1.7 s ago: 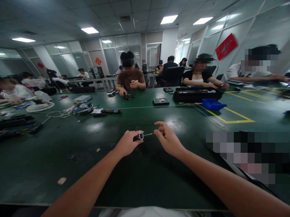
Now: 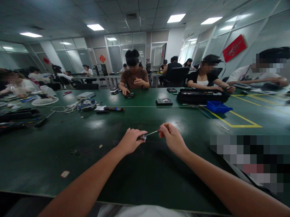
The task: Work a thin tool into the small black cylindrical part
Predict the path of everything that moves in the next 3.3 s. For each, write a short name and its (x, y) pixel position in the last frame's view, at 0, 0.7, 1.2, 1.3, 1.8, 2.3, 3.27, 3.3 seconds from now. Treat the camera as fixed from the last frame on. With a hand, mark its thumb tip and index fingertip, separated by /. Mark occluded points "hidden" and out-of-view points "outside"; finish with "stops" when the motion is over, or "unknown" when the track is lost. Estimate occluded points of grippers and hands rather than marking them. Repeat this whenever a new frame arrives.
small black cylindrical part: (142, 137) (142, 136) (143, 137) (143, 137) (143, 138) (142, 138) (139, 129) (139, 129)
left hand: (144, 141)/(147, 133) (145, 141)/(147, 135) (145, 142)/(148, 135) (145, 142)/(147, 135) (145, 143)/(148, 135) (144, 143)/(147, 135) (142, 132)/(142, 127) (142, 132)/(142, 128)

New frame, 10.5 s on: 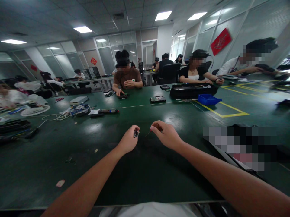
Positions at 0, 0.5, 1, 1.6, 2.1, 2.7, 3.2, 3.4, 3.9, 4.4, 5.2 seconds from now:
right hand: (152, 127)/(151, 129) (151, 129)/(148, 125) (153, 128)/(150, 126) (151, 132)/(150, 131) (152, 130)/(150, 124) (152, 130)/(147, 126) (151, 131)/(147, 126) (152, 128)/(148, 127) (154, 122)/(153, 126) stops

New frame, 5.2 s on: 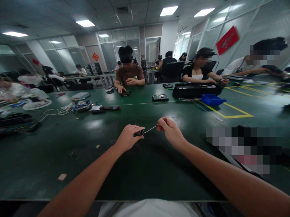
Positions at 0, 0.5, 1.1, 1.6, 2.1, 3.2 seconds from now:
small black cylindrical part: (140, 133) (140, 133) (132, 126) hidden hidden hidden
left hand: (143, 138)/(146, 129) (144, 137)/(145, 129) (137, 127)/(137, 123) (147, 141)/(149, 137) (146, 136)/(147, 135) unknown

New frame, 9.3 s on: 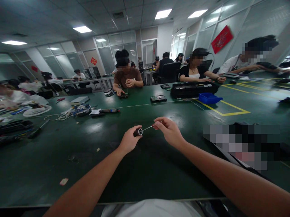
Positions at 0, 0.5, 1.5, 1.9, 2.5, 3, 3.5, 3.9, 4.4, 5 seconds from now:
right hand: (156, 122)/(154, 122) (156, 121)/(155, 123) (153, 124)/(161, 133) (153, 128)/(151, 128) (153, 125)/(151, 128) (154, 125)/(152, 127) (158, 119)/(156, 124) (156, 121)/(155, 124) (152, 125)/(155, 129) (153, 125)/(151, 129)

